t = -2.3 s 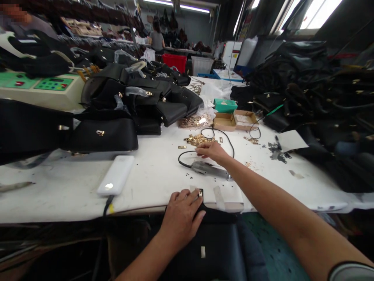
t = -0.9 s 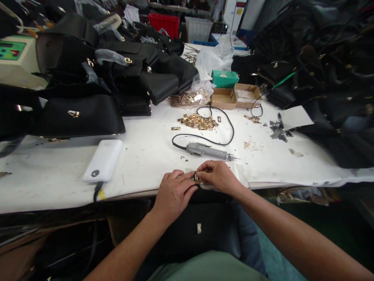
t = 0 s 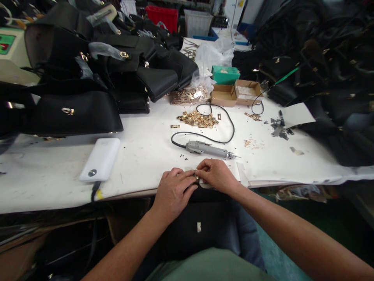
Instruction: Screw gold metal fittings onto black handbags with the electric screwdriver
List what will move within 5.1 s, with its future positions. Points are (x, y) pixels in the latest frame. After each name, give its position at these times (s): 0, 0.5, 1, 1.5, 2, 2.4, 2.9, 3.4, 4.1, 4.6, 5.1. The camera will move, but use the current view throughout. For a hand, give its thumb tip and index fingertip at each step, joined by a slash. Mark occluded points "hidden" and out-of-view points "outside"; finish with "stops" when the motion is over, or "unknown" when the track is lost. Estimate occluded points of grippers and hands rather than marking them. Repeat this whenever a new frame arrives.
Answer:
gray electric screwdriver: (208, 149) (208, 149) (208, 149) (208, 149) (208, 149) (208, 149) (207, 147) (232, 107) (218, 102) (226, 116) (226, 151)
black handbag: (199, 223) (199, 223) (199, 223) (199, 221) (199, 220) (201, 214) (209, 210) (205, 205) (204, 200) (204, 205) (199, 228)
right hand: (195, 172)/(197, 173) (195, 172)/(198, 174) (197, 171)/(196, 175) (200, 171)/(199, 175) (200, 171)/(199, 175) (200, 172)/(196, 173) (205, 151)/(203, 144) (219, 101)/(220, 109) (208, 95)/(210, 103) (217, 108)/(214, 122) (212, 142)/(211, 152)

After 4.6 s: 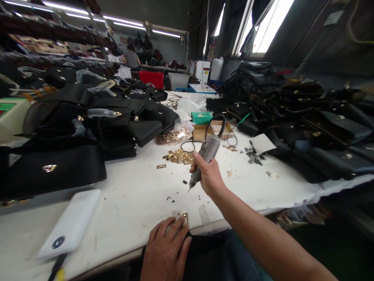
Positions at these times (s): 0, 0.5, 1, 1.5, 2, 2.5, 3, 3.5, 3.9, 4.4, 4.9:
gray electric screwdriver: (204, 160) (206, 193) (202, 193) (203, 194) (206, 181) (198, 183) (190, 188) (194, 186) (209, 163) (196, 150) (197, 153)
black handbag: (198, 261) outside outside outside outside outside outside outside outside (192, 262) (193, 267)
right hand: (195, 154)/(196, 164) (194, 185)/(196, 194) (189, 187)/(192, 196) (189, 191)/(192, 199) (193, 179)/(195, 189) (183, 186)/(187, 194) (176, 197)/(182, 204) (177, 194)/(183, 196) (195, 161)/(198, 169) (186, 146)/(189, 152) (186, 150)/(189, 156)

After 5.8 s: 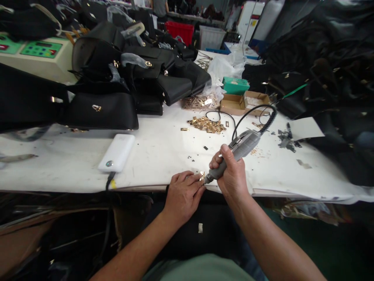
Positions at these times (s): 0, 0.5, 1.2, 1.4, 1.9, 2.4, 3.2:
gray electric screwdriver: (233, 155) (234, 156) (230, 155) (229, 155) (216, 153) (211, 151) (214, 154)
gold rectangular metal fitting: (202, 176) (202, 177) (202, 178) (202, 178) hidden hidden (200, 186)
black handbag: (200, 226) (201, 225) (200, 224) (200, 224) (200, 224) (205, 220) (203, 230)
left hand: (203, 187)/(207, 182) (205, 189)/(207, 182) (203, 189)/(202, 170) (203, 190)/(202, 171) (204, 189)/(202, 174) (203, 186)/(200, 176) (202, 195)/(196, 193)
right hand: (224, 146)/(223, 157) (221, 149)/(222, 161) (212, 152)/(214, 160) (208, 155)/(211, 165) (198, 160)/(202, 167) (193, 164)/(202, 160) (218, 160)/(217, 150)

